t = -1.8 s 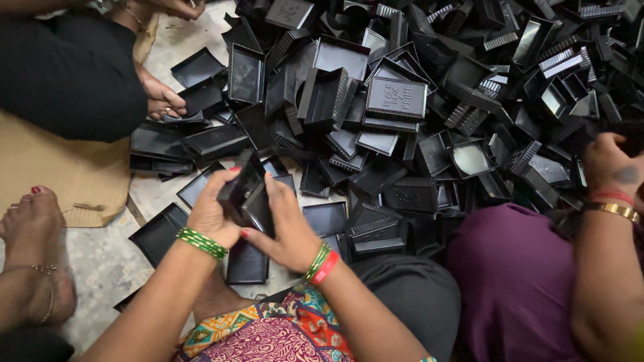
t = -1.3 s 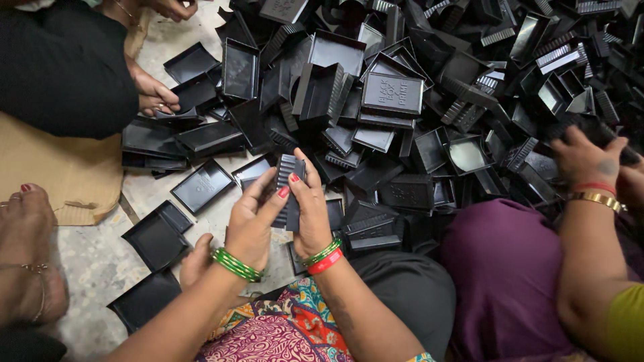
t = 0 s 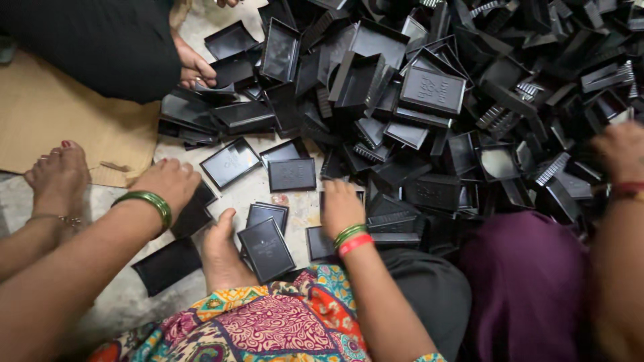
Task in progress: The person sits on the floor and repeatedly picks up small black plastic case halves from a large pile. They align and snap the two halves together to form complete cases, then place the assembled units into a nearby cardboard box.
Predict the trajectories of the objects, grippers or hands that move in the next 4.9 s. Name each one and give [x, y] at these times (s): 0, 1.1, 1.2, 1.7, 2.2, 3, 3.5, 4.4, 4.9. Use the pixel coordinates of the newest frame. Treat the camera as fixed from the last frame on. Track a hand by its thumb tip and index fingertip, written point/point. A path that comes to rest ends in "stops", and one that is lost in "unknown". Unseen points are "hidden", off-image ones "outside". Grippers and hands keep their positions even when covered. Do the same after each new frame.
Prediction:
black ribbed plastic case half: hidden [346, 159] [350, 160] [361, 159] [305, 187] [320, 187] [310, 195] [261, 274] [261, 274]
black plastic case lid: [292, 175] [292, 175] [292, 175] [295, 176] [291, 179] [309, 185] hidden hidden hidden
black plastic case lid: [285, 154] [285, 154] [285, 154] [285, 154] [285, 154] [285, 154] [285, 154] [280, 163] [303, 175]
left hand: [180, 198]/[194, 178] [280, 229]/[247, 200] [286, 269]/[259, 222] [297, 202]/[298, 156] [300, 191]/[300, 175] [321, 207]/[309, 170] [312, 190]/[306, 184] [242, 119]/[244, 104] [215, 163]/[205, 131]
right hand: [327, 203]/[324, 185] [368, 159]/[352, 149] [374, 160]/[348, 143] [411, 149]/[355, 129] [338, 152]/[310, 151] [347, 156]/[324, 152] [336, 154]/[316, 163] [287, 182]/[280, 163] [300, 165]/[310, 160]

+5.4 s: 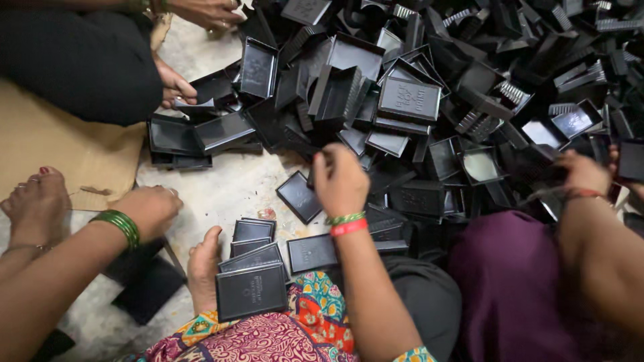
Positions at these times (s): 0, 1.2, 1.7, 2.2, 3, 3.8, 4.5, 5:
black ribbed plastic case half: hidden [266, 164] [270, 168] [240, 174] [278, 188] [256, 292] [260, 301] [260, 301]
black plastic case lid: [300, 197] hidden hidden [295, 198] [280, 188] hidden hidden hidden
black ribbed plastic case half: [410, 100] [410, 100] [410, 100] [410, 100] [410, 100] [410, 100] [400, 152] [337, 187]
black plastic case lid: hidden [145, 206] [145, 206] [145, 206] [145, 206] [168, 197] [174, 192] [281, 166]
left hand: [180, 216]/[178, 211] [242, 161]/[235, 147] [261, 165]/[240, 136] [227, 146]/[239, 143] [261, 159]/[277, 152] [185, 229]/[161, 204] [179, 213]/[151, 180] [296, 196]/[286, 137]
right hand: [316, 159]/[326, 151] [269, 203]/[278, 182] [293, 184]/[301, 183] [287, 219]/[303, 194] [274, 191]/[288, 150] [260, 242]/[270, 222] [413, 137]/[423, 110] [378, 159]/[339, 134]

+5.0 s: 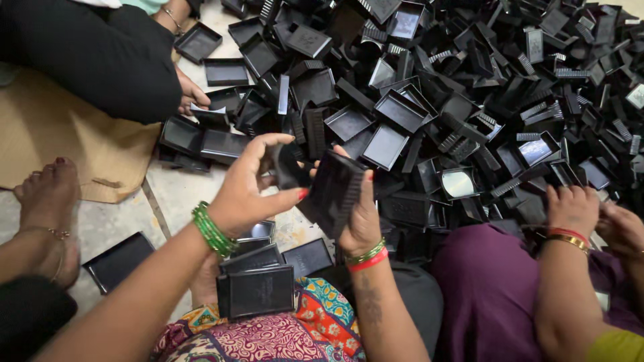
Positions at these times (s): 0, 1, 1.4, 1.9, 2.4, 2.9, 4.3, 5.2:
black ribbed plastic case half: [334, 193] [327, 187] [313, 189] [310, 191] [308, 194] [301, 267] [280, 298] [280, 298]
black plastic case lid: [288, 167] [229, 190] [210, 198] [210, 198] [210, 198] hidden hidden hidden
black plastic case lid: hidden [253, 171] [269, 177] [298, 187] hidden hidden hidden hidden
black ribbed plastic case half: hidden hidden hidden hidden hidden hidden [301, 169] [273, 184]
left hand: [299, 196]/[291, 145] [258, 154]/[260, 161] [285, 167]/[273, 150] [318, 188]/[298, 154] [308, 173]/[293, 171] [274, 205]/[248, 192] [292, 162]/[282, 151] [240, 133]/[283, 151]
right hand: [371, 170]/[336, 147] [339, 165]/[338, 153] [336, 167]/[320, 154] [333, 184]/[325, 155] [330, 181]/[315, 164] [303, 270]/[301, 254] [299, 182]/[303, 150] [268, 220]/[286, 160]

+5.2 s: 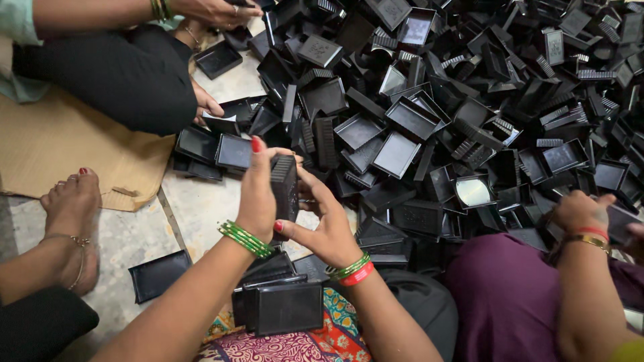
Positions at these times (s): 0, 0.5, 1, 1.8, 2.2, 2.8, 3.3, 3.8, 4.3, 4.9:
black ribbed plastic case half: [284, 193] [284, 205] [293, 312] [293, 319] [293, 319] [293, 319] [293, 319] [293, 319] [293, 319] hidden
black ribbed plastic case half: hidden hidden hidden [332, 204] [324, 200] [320, 206] [321, 190] [316, 204] [326, 204] [322, 326]
black plastic case lid: [160, 276] [160, 276] [169, 282] [227, 177] [297, 199] [306, 203] hidden hidden hidden hidden
left hand: [251, 143]/[294, 159] [286, 149]/[264, 172] [212, 267]/[192, 230] [258, 177]/[225, 164] [317, 181]/[309, 174] [298, 166]/[311, 173] [289, 153]/[315, 168] [275, 150]/[320, 160] [324, 174]/[302, 187] [307, 243]/[275, 214]
right hand: [279, 228]/[297, 168] [297, 213]/[295, 191] [319, 277]/[310, 254] [327, 201]/[340, 186] [336, 183]/[331, 164] [315, 195]/[329, 164] [323, 198]/[336, 160] [335, 194]/[329, 167] [325, 209]/[325, 189] [324, 344]/[309, 295]

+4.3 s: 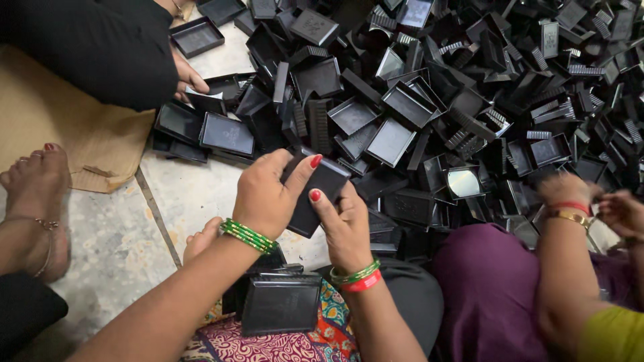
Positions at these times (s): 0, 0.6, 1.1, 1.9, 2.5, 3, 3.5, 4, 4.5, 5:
black ribbed plastic case half: [316, 191] [308, 312] hidden hidden hidden hidden hidden hidden hidden hidden
stack of black plastic cases: hidden [269, 282] [287, 286] [290, 290] [299, 293] [278, 234] [277, 218] outside outside hidden
left hand: [315, 160]/[291, 172] [295, 229]/[262, 199] [297, 230]/[270, 229] [293, 258]/[286, 259] [291, 268]/[293, 265] [78, 130]/[74, 121] [81, 134]/[79, 117] outside outside [28, 141]/outside
right hand: [315, 196]/[315, 175] [310, 330]/[297, 282] [313, 333]/[302, 250] [320, 343]/[300, 267] [329, 348]/[304, 269] unknown

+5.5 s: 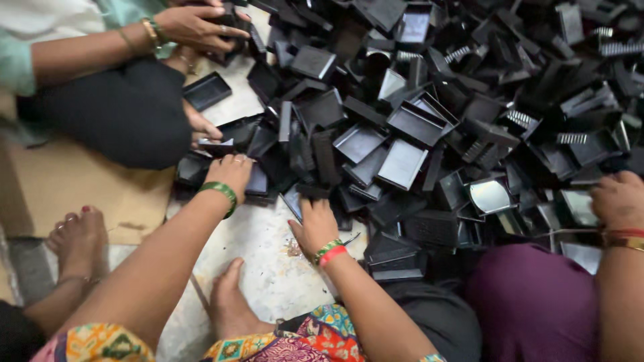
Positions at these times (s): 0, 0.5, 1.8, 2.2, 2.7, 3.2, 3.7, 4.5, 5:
black ribbed plastic case half: [313, 191] [281, 194] [315, 185] [278, 221] [301, 291] stops
black plastic case lid: [252, 178] [226, 157] [303, 185] hidden hidden hidden hidden hidden hidden
black plastic case half: hidden hidden hidden [238, 184] [238, 184] [233, 228] [230, 262] [231, 195] [243, 200]
black plastic case half: hidden hidden hidden hidden hidden hidden [268, 231] [263, 193] [254, 199]
left hand: [244, 188]/[251, 159] [230, 171]/[231, 165] [303, 198]/[294, 177] [266, 199]/[257, 223] [242, 206]/[231, 167] [230, 221]/[233, 208] [251, 259]/[218, 241] [228, 184]/[237, 187] [239, 196]/[253, 195]
right hand: [291, 224]/[301, 198] [290, 212]/[291, 191] [318, 190]/[318, 163] [287, 217]/[279, 215] [274, 253]/[285, 236] [262, 232]/[262, 204] [269, 220]/[274, 221] [262, 203]/[266, 179] [250, 221]/[263, 175]

